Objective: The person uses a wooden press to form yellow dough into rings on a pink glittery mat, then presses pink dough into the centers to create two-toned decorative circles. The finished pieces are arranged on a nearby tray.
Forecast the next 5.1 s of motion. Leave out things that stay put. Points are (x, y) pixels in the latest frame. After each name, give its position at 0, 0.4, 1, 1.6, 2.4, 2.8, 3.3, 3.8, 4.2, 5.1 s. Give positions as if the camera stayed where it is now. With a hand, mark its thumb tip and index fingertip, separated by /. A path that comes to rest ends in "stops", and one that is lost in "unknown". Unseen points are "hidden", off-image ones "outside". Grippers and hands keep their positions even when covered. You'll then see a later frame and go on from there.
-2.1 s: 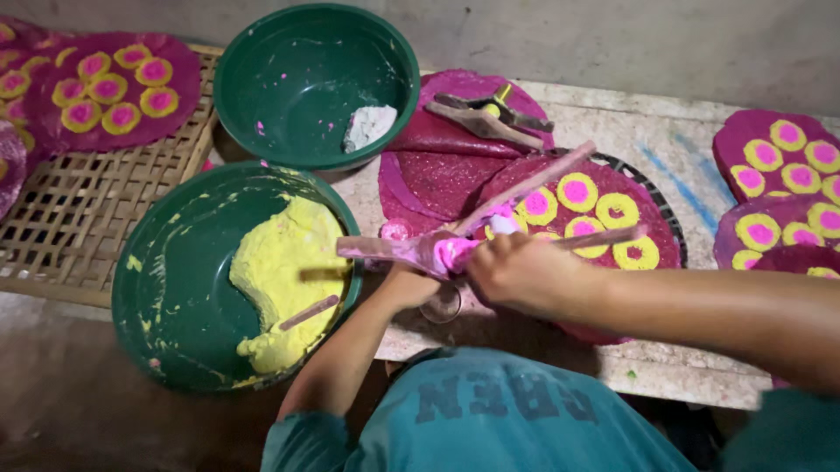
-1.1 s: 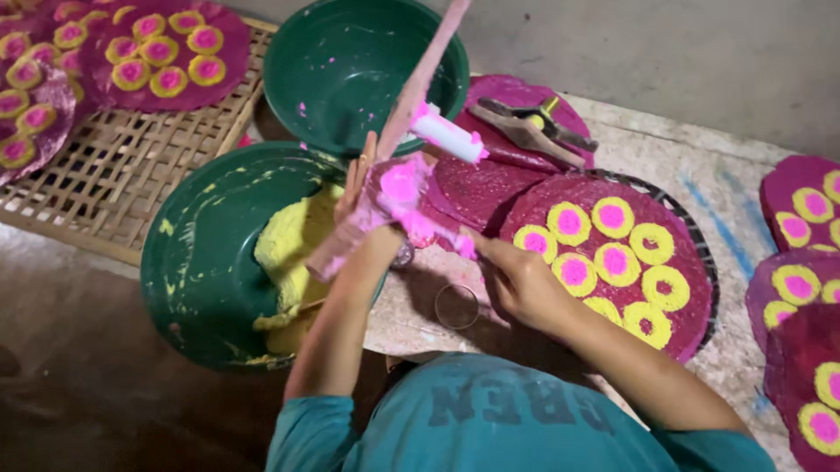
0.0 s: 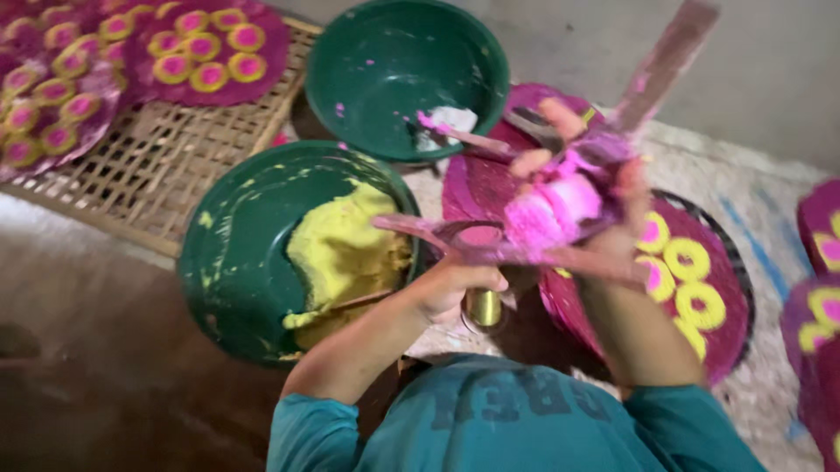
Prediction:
wooden press with pink dough: (545, 223) (585, 365) (828, 387) (751, 355) (801, 360) (779, 358) outside (811, 324) (806, 273) (777, 210)
left hand: (500, 285)/(518, 254) (607, 364)/(608, 331) (814, 296)/outside (711, 243)/(735, 237) (760, 243)/(794, 240) (755, 239)/(771, 252) (816, 219)/outside (780, 202)/(797, 213) (781, 151)/(796, 169) (669, 134)/(687, 129)
right hand: (650, 168)/(557, 116) (707, 421)/(714, 409) outside/(820, 442) outside/(783, 429) outside/(810, 421) outside/(806, 433) outside outside outside/(825, 334) outside/(802, 250)

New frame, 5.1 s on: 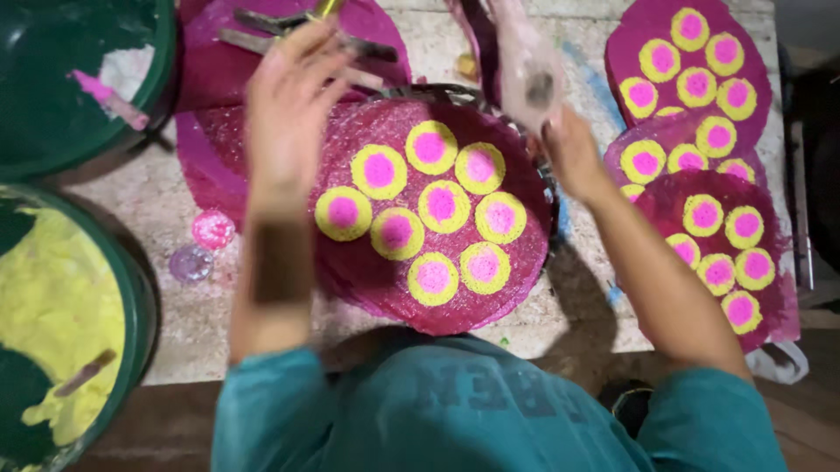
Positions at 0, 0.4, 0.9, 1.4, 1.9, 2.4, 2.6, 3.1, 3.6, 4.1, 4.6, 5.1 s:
wooden press with pink dough: (518, 79) (498, 54) (501, 67) stops
wooden stick with pink dough: (110, 100) (110, 100) (110, 100) (110, 100) (110, 100) (110, 100) (110, 100) (110, 100) (110, 100) (110, 100) (110, 100) (102, 121)
dark pink glittery mat with nine dough circles: (430, 212) (430, 212) (430, 212) (436, 210) (430, 206) (425, 195) (442, 194) (642, 212) (640, 194) stops
left hand: (270, 64)/(311, 39) (261, 269)/(270, 253) (312, 223)/(309, 207) (325, 203)/(327, 194) (334, 172)/(328, 177) (350, 173)/(351, 166) (376, 172)/(375, 164) (618, 148)/(624, 142) (478, 172)/(483, 153) (261, 356)/(251, 347) outside outside
right hand: (556, 120)/(533, 127) (508, 89)/(544, 78) (548, 173)/(551, 156) (543, 202)/(549, 181) (540, 213)/(551, 204) (562, 201)/(563, 198) (603, 197)/(603, 195) (830, 231)/(832, 228) (689, 182)/(693, 169) (457, 191)/(462, 203) (213, 239)/(186, 219) (149, 107)/(138, 85)

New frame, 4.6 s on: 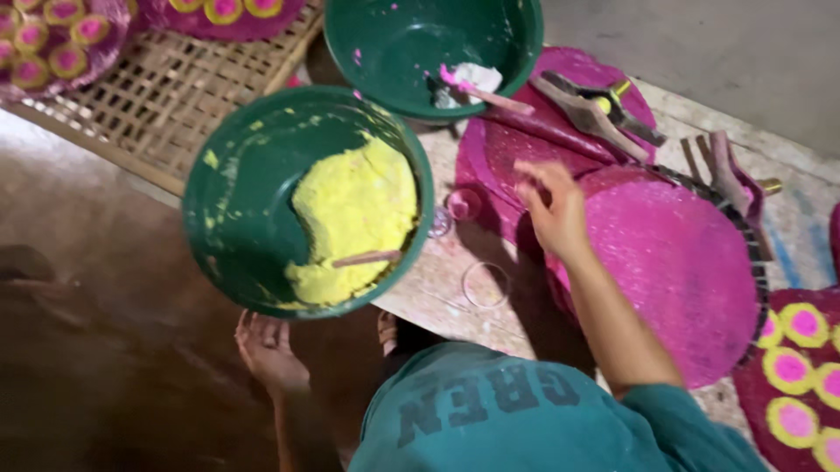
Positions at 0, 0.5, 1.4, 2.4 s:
wooden stick with pink dough: (488, 96) (457, 85) (450, 168) (435, 97)
left hand: (246, 327)/(250, 309) (201, 263)/(190, 251) (464, 231)/(476, 224) (420, 95)/(424, 100)
right hand: (521, 191)/(518, 167) (489, 88)/(492, 72) (466, 251)/(459, 244) (705, 269)/(712, 259)

